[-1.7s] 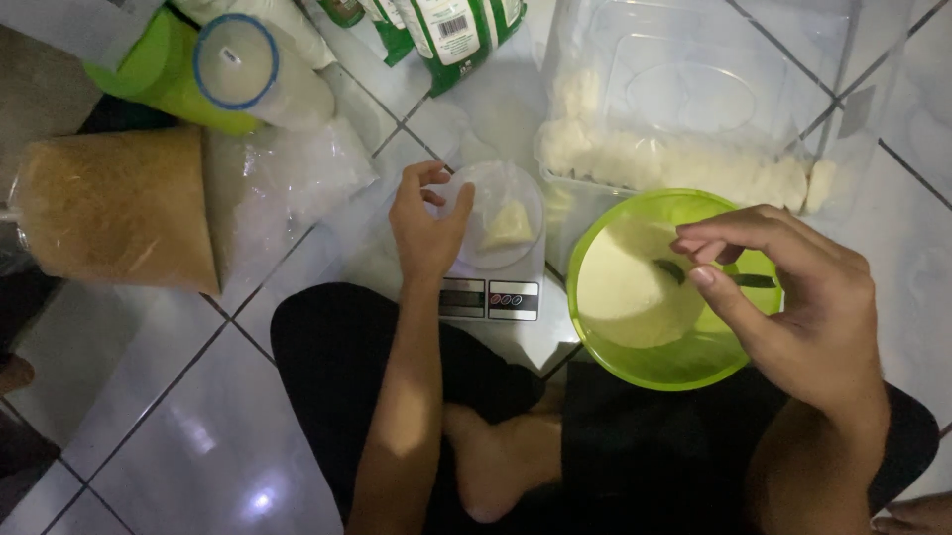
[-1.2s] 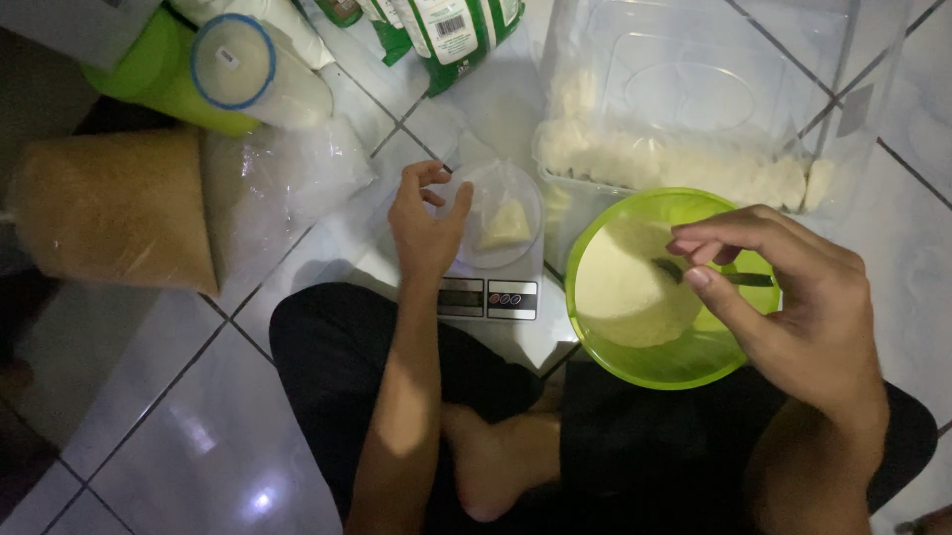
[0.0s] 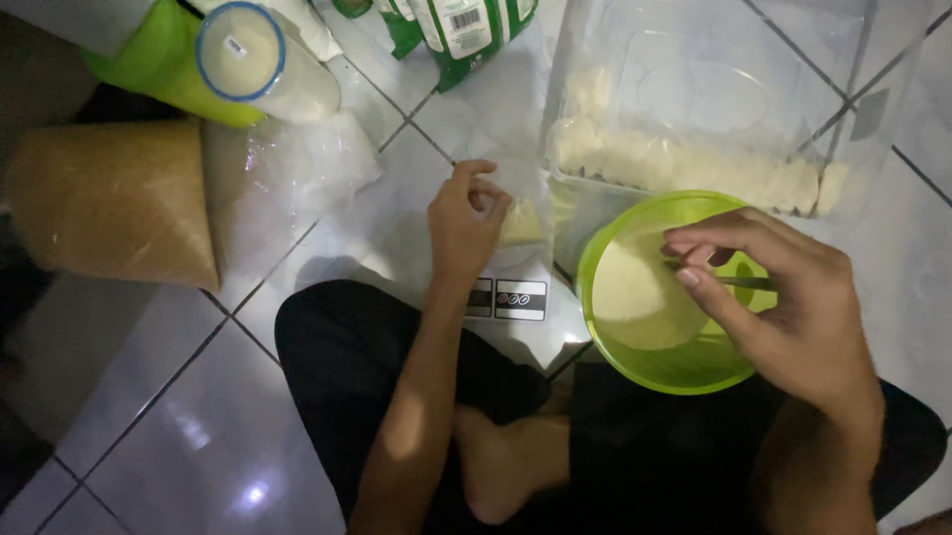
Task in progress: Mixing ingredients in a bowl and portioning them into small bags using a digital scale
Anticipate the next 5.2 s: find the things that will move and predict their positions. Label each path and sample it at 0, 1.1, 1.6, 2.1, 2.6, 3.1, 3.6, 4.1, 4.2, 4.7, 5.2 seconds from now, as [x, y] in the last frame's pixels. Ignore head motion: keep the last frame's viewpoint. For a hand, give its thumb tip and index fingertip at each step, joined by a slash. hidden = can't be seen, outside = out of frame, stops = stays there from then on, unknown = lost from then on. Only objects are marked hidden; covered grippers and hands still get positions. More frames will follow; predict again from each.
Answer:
small clear bag of pale powder: [518, 220] [581, 210] [671, 58] [610, 103] stops
small clear plastic bag: hidden hidden hidden hidden hidden hidden hidden [336, 204] [338, 204] [319, 178] [621, 285]
left hand: [504, 199]/[496, 171] [560, 219]/[543, 199] [403, 164]/[396, 162] [409, 167]/[402, 168] [371, 172]/[366, 170] [336, 219]/[287, 169] [321, 189]/[323, 187] [359, 188]/[325, 206] [366, 191]/[330, 209] [335, 176]/[314, 180] [596, 276]/[570, 266]
right hand: [678, 269]/[672, 242] [613, 179]/[599, 171] [683, 44]/[682, 47] [633, 81]/[638, 91] [641, 48]/[670, 88] [873, 157]/[819, 187] [886, 243]/[863, 253] [865, 236]/[855, 246] [858, 236]/[842, 249] [855, 232]/[846, 220] [918, 235]/[920, 216]

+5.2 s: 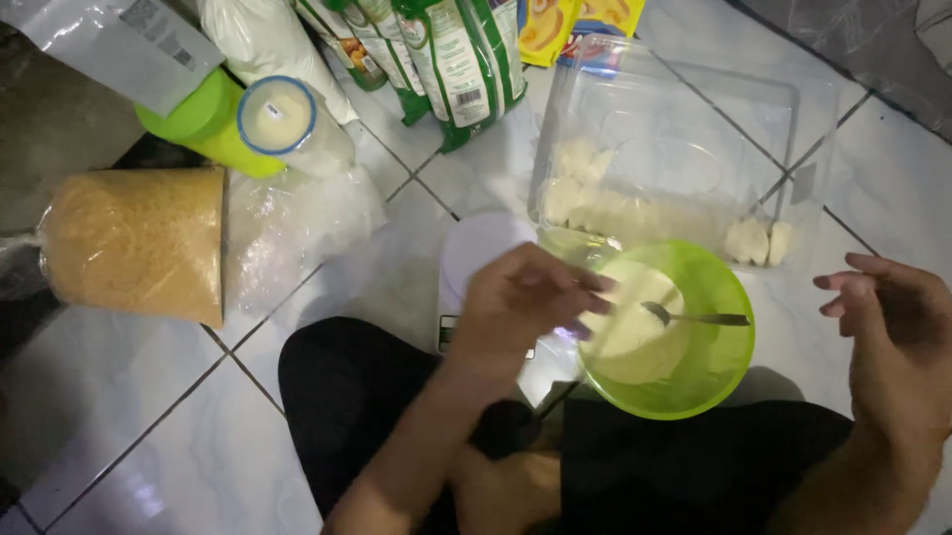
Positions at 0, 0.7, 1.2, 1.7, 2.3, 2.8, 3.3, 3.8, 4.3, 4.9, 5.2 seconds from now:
small clear plastic bag: [613, 309] [682, 319] [656, 304] [663, 331] [653, 357] [645, 362] [591, 322] [579, 324] [574, 316] [578, 313] [585, 312]
metal spoon: [693, 317] [693, 317] [693, 317] [693, 317] [693, 317] [693, 317] [689, 323] [655, 313] [638, 319] [649, 327] [675, 330]
left hand: [591, 302]/[569, 293] [654, 349]/[639, 286] [624, 306]/[611, 313] [656, 335]/[637, 349] [651, 355]/[652, 304] [639, 348]/[625, 322] [609, 331]/[589, 306] [614, 336]/[591, 299] [612, 331]/[590, 289] [589, 326]/[572, 290] [595, 331]/[579, 292]
right hand: [854, 276]/[854, 262] [750, 309]/[758, 312] [665, 367]/[676, 331] [699, 370]/[702, 339] [671, 366]/[663, 364] [652, 403]/[677, 353] [705, 337]/[698, 316] [683, 320]/[687, 332] [655, 326]/[662, 336] [677, 336]/[669, 326] [719, 351]/[708, 322]

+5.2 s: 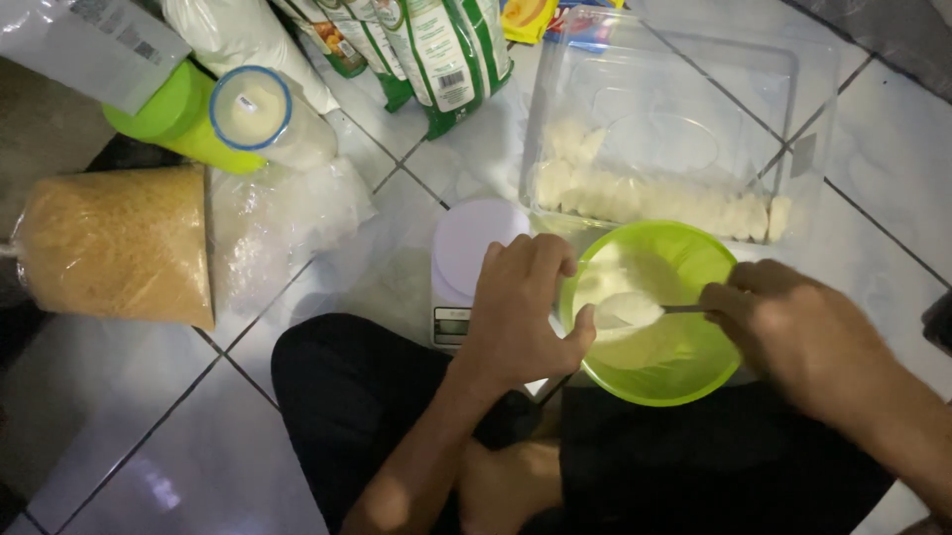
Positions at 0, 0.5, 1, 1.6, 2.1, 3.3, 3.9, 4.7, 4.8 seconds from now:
small clear plastic bag: [574, 297] [606, 298] [658, 313] [653, 320] [563, 313] [573, 312] [616, 310] [666, 322] [670, 322]
metal spoon: [669, 309] [760, 293] [727, 296] [736, 275] [690, 278] [691, 304] [775, 300] [732, 299] [728, 296]
left hand: [585, 316]/[567, 277] [600, 313]/[593, 277] [641, 325]/[637, 287] [698, 356]/[686, 337] [590, 325]/[590, 304] [571, 347]/[593, 289] [598, 344]/[609, 289] [633, 342]/[646, 294] [642, 339]/[654, 290]
right hand: [713, 330]/[702, 300] [812, 293]/[810, 279] [774, 294]/[769, 286] [873, 318]/[819, 242] [758, 306]/[733, 284] [731, 321]/[725, 299] [834, 304]/[829, 282] [797, 310]/[775, 281] [808, 335]/[780, 278]

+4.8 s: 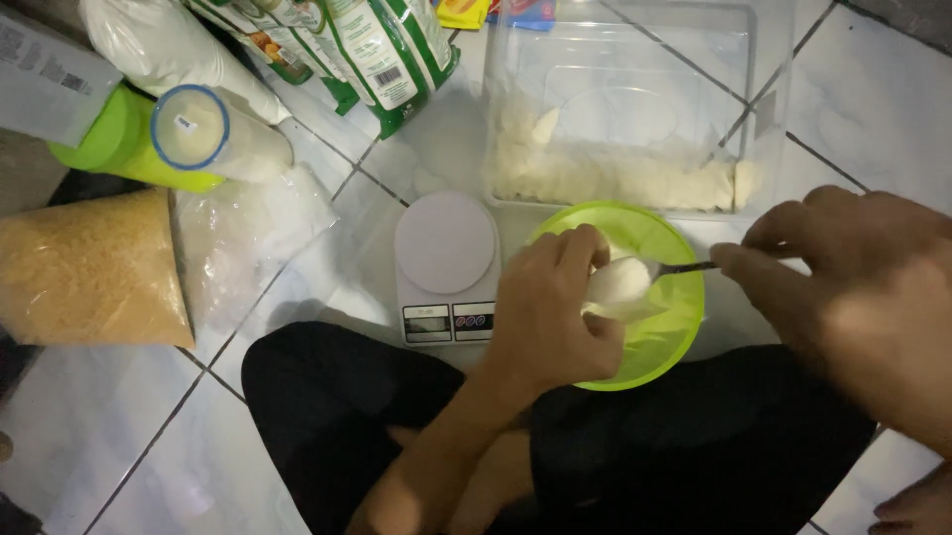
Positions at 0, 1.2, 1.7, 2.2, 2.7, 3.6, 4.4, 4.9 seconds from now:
small clear plastic bag: [617, 300] [447, 265] [451, 254] [446, 253] [446, 253] [446, 253] [441, 261] [571, 316]
metal spoon: [663, 269] [683, 228] [646, 247] [639, 251] [638, 251] hidden [577, 326] [577, 326]
left hand: [591, 320]/[597, 269] [443, 249]/[444, 252] [441, 247]/[418, 237] [368, 241]/[337, 225] [363, 241]/[337, 229] [404, 231]/[402, 233] [417, 241]/[418, 249] [555, 320]/[535, 321]
right hand: [754, 302]/[721, 245] [732, 230]/[736, 214] [693, 251]/[703, 235] [702, 246]/[705, 237] [701, 243]/[704, 235] [645, 274]/[640, 297] [606, 310]/[610, 260] [576, 337]/[575, 299]

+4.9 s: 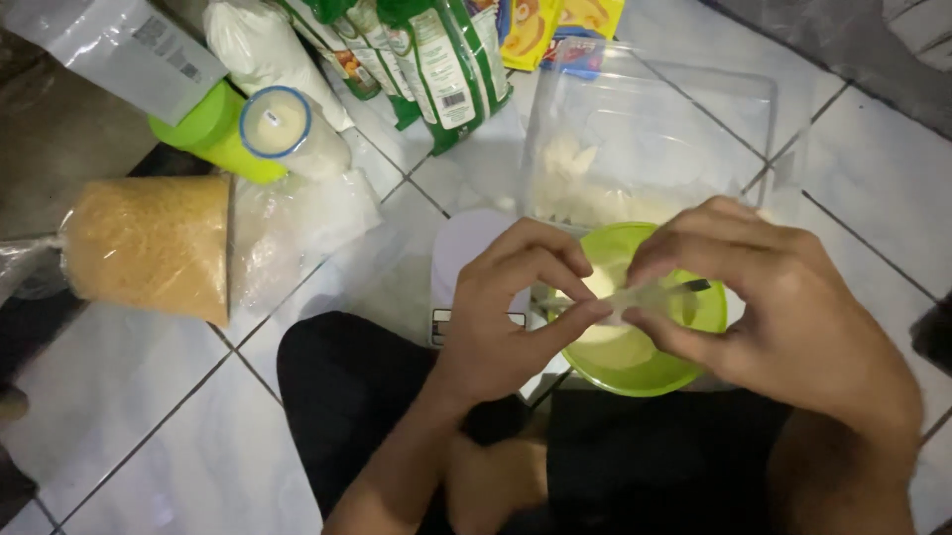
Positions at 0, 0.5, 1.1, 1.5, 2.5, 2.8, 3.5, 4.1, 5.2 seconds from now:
small clear plastic bag: [617, 303] [599, 287] [599, 287] [591, 290] [596, 287] [582, 273] [484, 249] stops
left hand: [607, 300]/[589, 300] [606, 308]/[593, 257] [584, 299]/[578, 269] [571, 299]/[569, 277] [577, 294]/[580, 259] [588, 276]/[595, 267] [481, 233]/[475, 232] [457, 236]/[451, 239] [419, 230]/[415, 232]
right hand: [622, 321]/[626, 285] [650, 292]/[654, 289] [638, 295]/[643, 291] [622, 298]/[628, 291] [612, 268]/[611, 233] [613, 271]/[635, 236] [605, 285]/[604, 263] [628, 252]/[627, 260] [644, 248]/[644, 243]

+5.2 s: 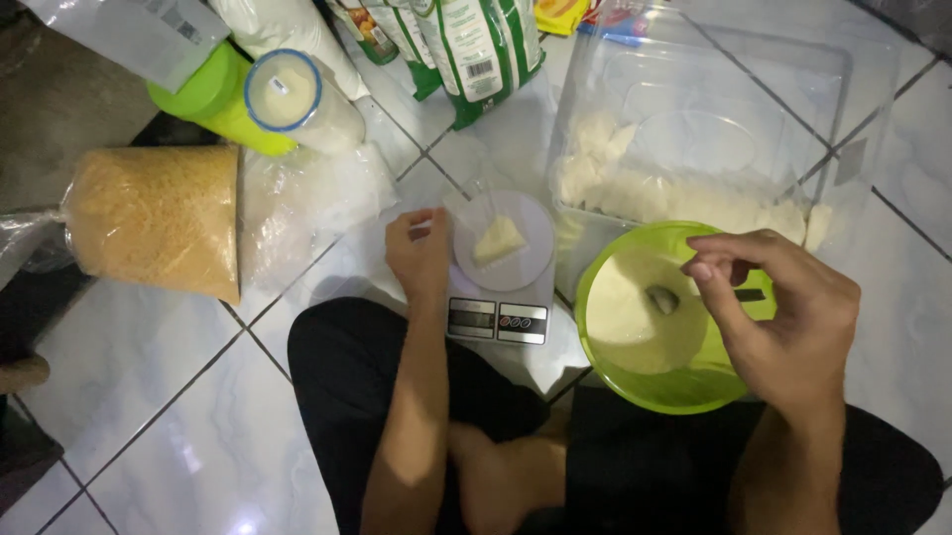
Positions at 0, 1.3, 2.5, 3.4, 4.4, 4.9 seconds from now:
small clear plastic bag: [498, 235] [498, 235] [493, 242] [667, 329] [637, 295] [632, 297]
left hand: [437, 211]/[433, 213] [451, 213]/[437, 211] [488, 219]/[483, 219] [669, 390]/[669, 308] [606, 319]/[620, 255] [607, 319]/[619, 258]
right hand: [696, 255]/[696, 250] [713, 261]/[706, 263] [735, 287]/[700, 277] [752, 326]/[762, 320] [709, 282]/[708, 284] [704, 287]/[704, 285]

